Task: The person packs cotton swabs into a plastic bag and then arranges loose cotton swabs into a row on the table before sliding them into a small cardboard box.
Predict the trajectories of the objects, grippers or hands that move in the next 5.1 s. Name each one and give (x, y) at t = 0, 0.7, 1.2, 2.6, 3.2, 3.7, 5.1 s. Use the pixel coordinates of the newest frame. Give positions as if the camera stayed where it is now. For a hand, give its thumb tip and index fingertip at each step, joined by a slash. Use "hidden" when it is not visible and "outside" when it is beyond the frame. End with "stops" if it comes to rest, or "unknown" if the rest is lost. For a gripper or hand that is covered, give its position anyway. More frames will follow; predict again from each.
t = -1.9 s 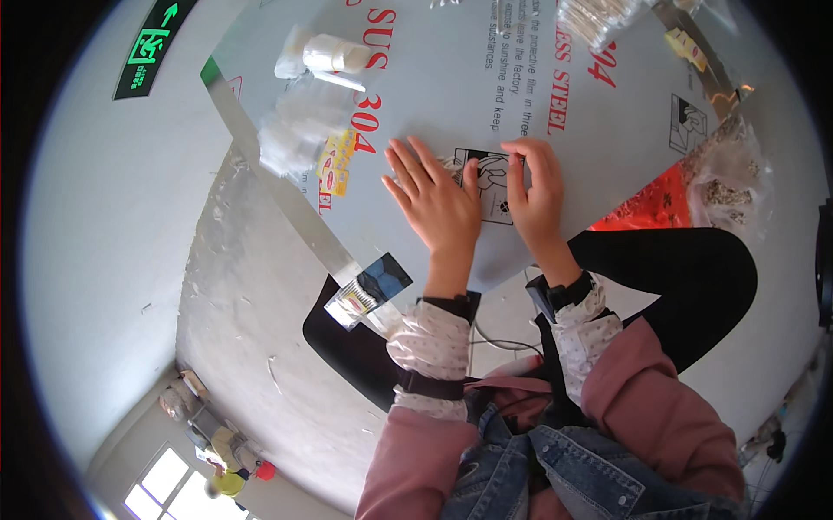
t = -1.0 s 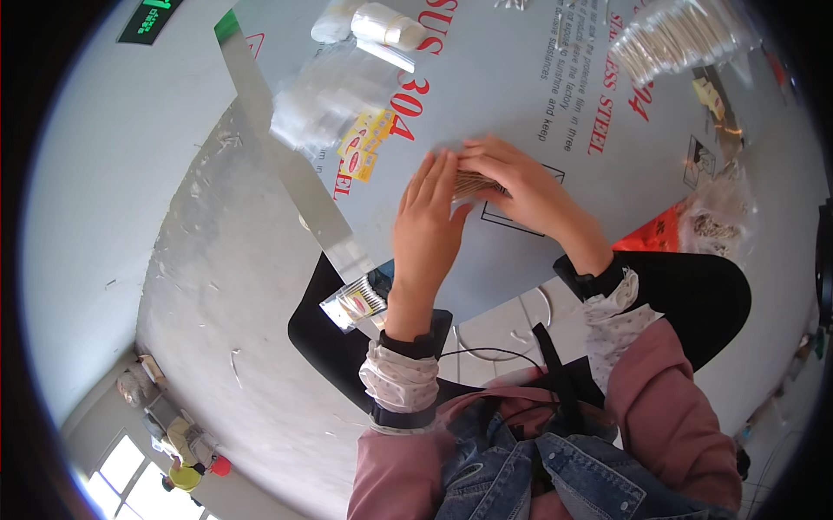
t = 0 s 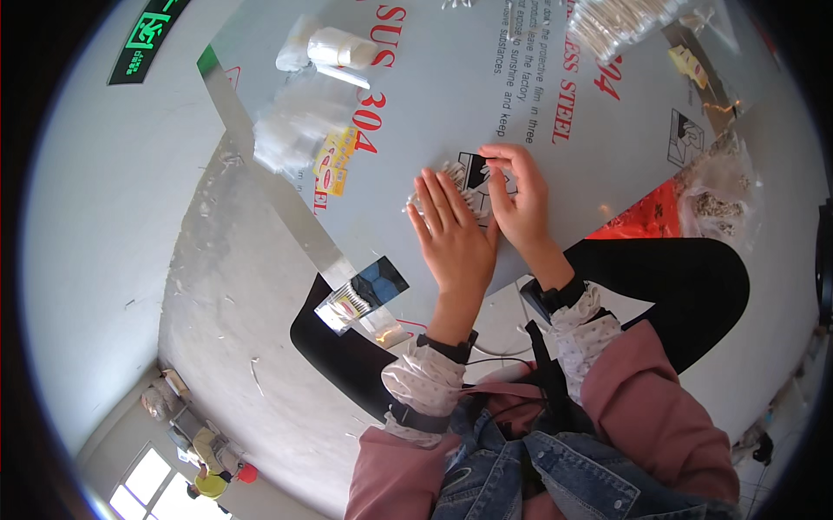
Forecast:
bunch of wooden cotton swabs: (445, 192) (427, 179) (419, 157) (417, 182) (422, 181) hidden hidden
left hand: (494, 206)/(435, 170) (421, 205)/(363, 177) (461, 150)/(389, 123) (419, 233)/(401, 206) (467, 215)/(425, 183) unknown
right hand: (494, 165)/(486, 148) (498, 163)/(490, 147) (496, 163)/(487, 150) (485, 165)/(469, 167) (481, 183)/(471, 190) (483, 179)/(467, 183) (469, 173)/(454, 169)

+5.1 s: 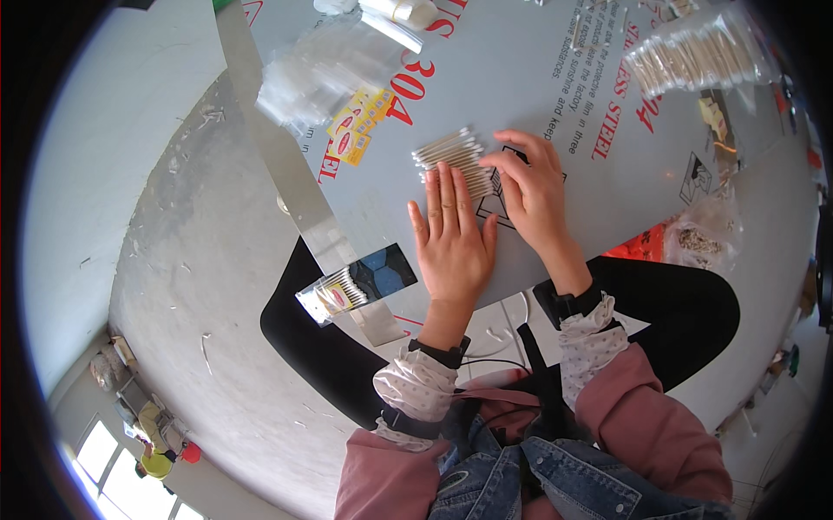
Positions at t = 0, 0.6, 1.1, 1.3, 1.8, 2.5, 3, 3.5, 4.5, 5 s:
bunch of wooden cotton swabs: hidden hidden (454, 168) (456, 171) (467, 200) (458, 206) (459, 215) (464, 218) (461, 193) (459, 196)
right hand: (503, 169)/(491, 162) (501, 165)/(482, 155) (499, 164)/(485, 152) (499, 164)/(486, 154) (506, 162)/(500, 153) (476, 176)/(462, 164) (489, 169)/(474, 163) (477, 178)/(478, 153) (502, 190)/(499, 180) (502, 204)/(503, 204)

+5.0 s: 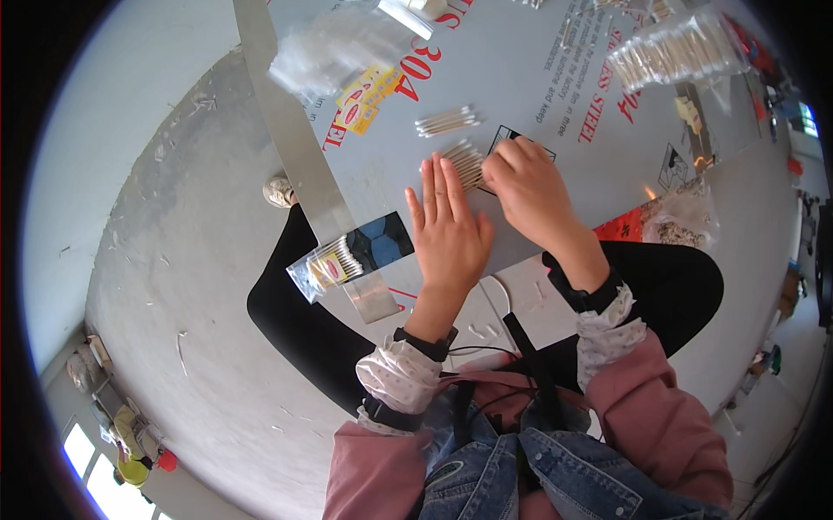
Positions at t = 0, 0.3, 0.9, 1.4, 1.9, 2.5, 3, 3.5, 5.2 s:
bunch of wooden cotton swabs: (458, 169) (460, 172) (462, 176) (442, 197) (442, 195) (440, 200) (435, 203) (441, 202) hidden
left hand: (480, 213)/(445, 159) (469, 208)/(437, 147) (489, 207)/(456, 161) (477, 223)/(446, 181) (476, 225)/(444, 174) (391, 206)/(356, 168) (405, 200)/(381, 155) (308, 257)/(285, 227) (313, 230)/(329, 251)
right hand: (498, 180)/(498, 179) (498, 188)/(500, 186) (510, 147)/(481, 128) (483, 172)/(456, 153) (444, 152)/(443, 116) (444, 149)/(435, 111) (436, 162)/(416, 125) (439, 163)/(412, 126) unknown

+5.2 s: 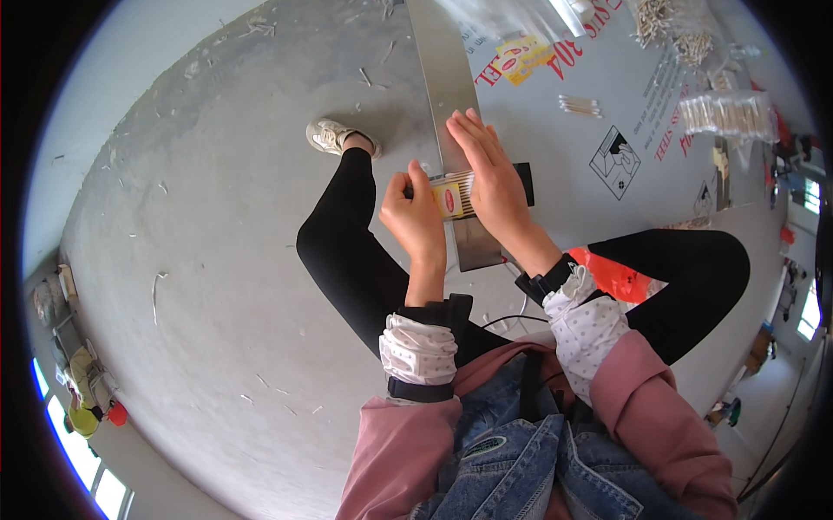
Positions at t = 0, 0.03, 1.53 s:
left hand: (414, 161)/(421, 189) (414, 161)/(421, 189) (384, 159)/(379, 151)

